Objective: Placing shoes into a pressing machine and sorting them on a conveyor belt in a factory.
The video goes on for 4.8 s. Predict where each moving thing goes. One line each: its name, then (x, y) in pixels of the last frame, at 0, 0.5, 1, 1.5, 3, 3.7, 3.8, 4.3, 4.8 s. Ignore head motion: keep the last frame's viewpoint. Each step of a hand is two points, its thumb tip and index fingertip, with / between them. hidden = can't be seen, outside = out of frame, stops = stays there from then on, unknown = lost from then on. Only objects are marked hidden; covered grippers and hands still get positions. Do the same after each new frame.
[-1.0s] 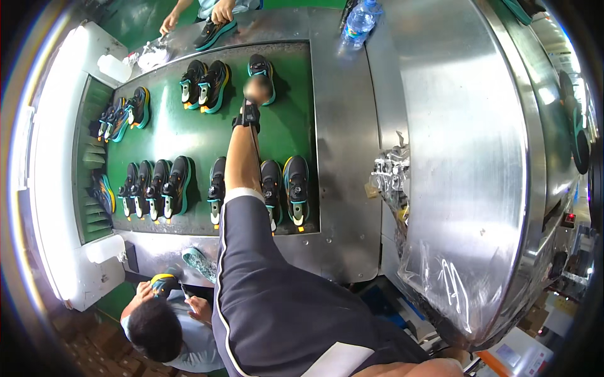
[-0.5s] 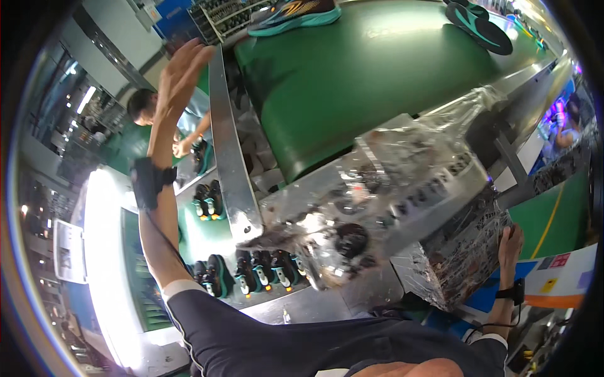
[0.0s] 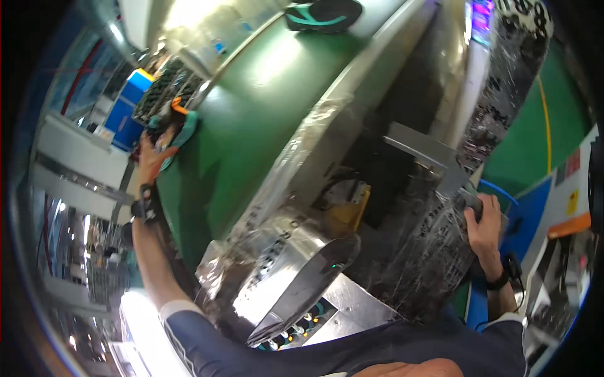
black and teal sneaker: (174, 134) (177, 136) (440, 292) (429, 282) hidden hidden hidden hidden hidden
black and teal sneaker: hidden hidden hidden hidden hidden hidden hidden (515, 326) (455, 352)
left hand: (173, 146)/(150, 129) (168, 159)/(149, 142) (404, 308)/(409, 279) (430, 285)/(417, 254) unknown
right hand: (474, 209)/(481, 196) (466, 207)/(476, 193) (450, 312)/(475, 253) (424, 294)/(423, 257) unknown

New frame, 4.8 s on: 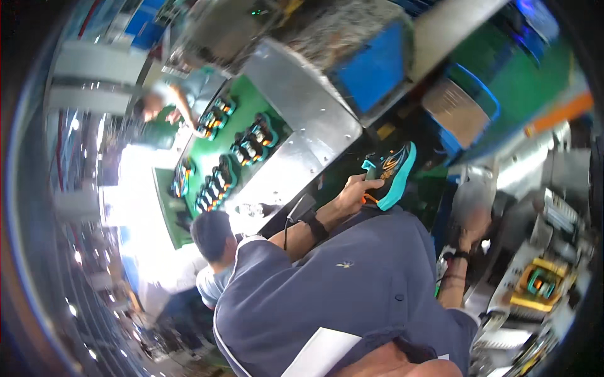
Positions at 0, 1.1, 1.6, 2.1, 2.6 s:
black and teal sneaker: (389, 176) (272, 119) stops
black and teal sneaker: hidden (192, 1) (182, 3) (317, 3) (358, 28)
left hand: (379, 181)/(381, 182) (153, 42)/(152, 40) (177, 9)/(167, 4) outside (338, 22)/(332, 7)
right hand: (476, 210)/(479, 207) (382, 36)/(381, 25) (349, 32)/(346, 26) (339, 23)/outside (365, 44)/(377, 15)

